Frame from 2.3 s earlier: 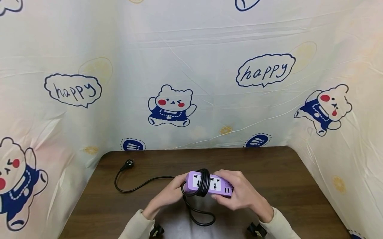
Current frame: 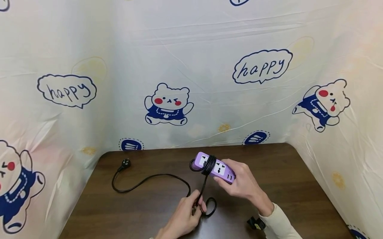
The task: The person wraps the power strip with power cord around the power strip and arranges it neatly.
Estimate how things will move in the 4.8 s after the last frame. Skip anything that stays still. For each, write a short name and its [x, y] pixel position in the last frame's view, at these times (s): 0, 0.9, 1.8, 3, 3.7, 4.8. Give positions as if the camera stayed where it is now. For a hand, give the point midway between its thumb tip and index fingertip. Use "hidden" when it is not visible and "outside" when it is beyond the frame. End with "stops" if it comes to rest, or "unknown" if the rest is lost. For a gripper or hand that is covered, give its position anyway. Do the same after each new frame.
purple power strip with black cord: [215, 168] [211, 169] [206, 178] [198, 191] [194, 204] [199, 196]
left hand: [195, 208] [195, 200] [192, 189] [190, 186] [187, 180] [184, 177]
right hand: [212, 172] [209, 173] [203, 182] [196, 195] [192, 207] [196, 197]

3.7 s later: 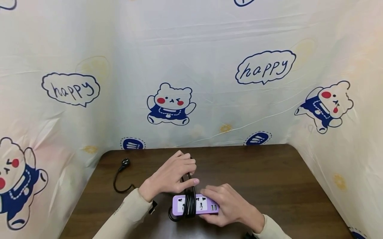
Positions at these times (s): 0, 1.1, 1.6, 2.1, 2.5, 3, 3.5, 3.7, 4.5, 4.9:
purple power strip with black cord: [196, 204] [201, 195] [205, 188] [205, 177] [204, 175] [208, 168] [214, 163] [216, 162] [212, 167] [210, 170]
left hand: [188, 179] [186, 176] [194, 181] [193, 185] [190, 183] [195, 193] [191, 207] [190, 211] [189, 209] [190, 200]
right hand: [194, 207] [198, 197] [202, 191] [201, 182] [203, 180] [206, 174] [212, 168] [212, 168] [209, 173] [206, 176]

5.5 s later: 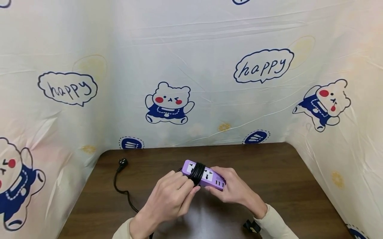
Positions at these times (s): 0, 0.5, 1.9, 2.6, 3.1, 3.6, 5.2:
purple power strip with black cord: [204, 175] [202, 180] [198, 189] [198, 190] [196, 195] [198, 194] [202, 185]
left hand: [188, 191] [189, 188] [182, 177] [186, 174] [189, 179] [192, 178] [189, 194]
right hand: [200, 182] [197, 186] [198, 195] [198, 195] [196, 200] [197, 198] [200, 189]

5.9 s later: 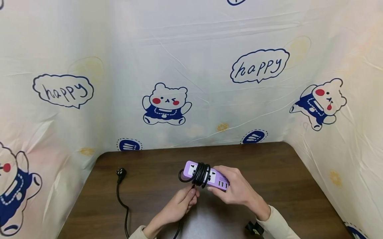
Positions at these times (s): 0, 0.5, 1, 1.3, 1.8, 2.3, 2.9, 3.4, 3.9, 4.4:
purple power strip with black cord: [206, 176] [203, 179] [210, 172] [212, 167] [214, 163] [209, 168] [206, 173] [202, 179] [197, 184] [197, 189]
left hand: [191, 194] [188, 192] [192, 196] [194, 202] [193, 210] [187, 196] [189, 179] [190, 173] [190, 167] [192, 169]
right hand: [203, 182] [200, 183] [206, 176] [208, 172] [212, 168] [208, 172] [205, 177] [201, 182] [198, 187] [198, 190]

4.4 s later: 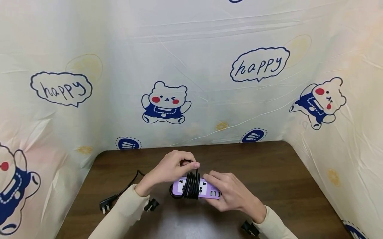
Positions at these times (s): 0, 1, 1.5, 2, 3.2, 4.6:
purple power strip with black cord: [196, 188] [200, 188] [204, 179] [206, 172] [210, 164] [200, 174]
right hand: [198, 189] [199, 189] [203, 182] [204, 176] [209, 172] [201, 182]

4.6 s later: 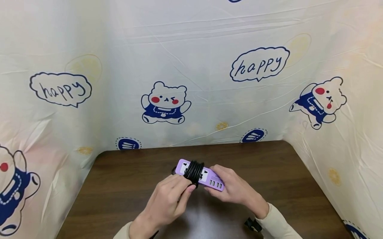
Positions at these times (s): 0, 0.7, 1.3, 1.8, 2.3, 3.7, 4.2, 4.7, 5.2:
purple power strip with black cord: [200, 175] [196, 180] [192, 185] [190, 191] [190, 199] [192, 197] [194, 186] [194, 186] [196, 183]
left hand: [188, 189] [188, 178] [191, 177] [189, 178] [190, 184] [190, 182] [188, 173] unknown
right hand: [201, 182] [198, 187] [194, 191] [194, 197] [194, 204] [195, 201] [195, 191] [195, 191] [197, 188]

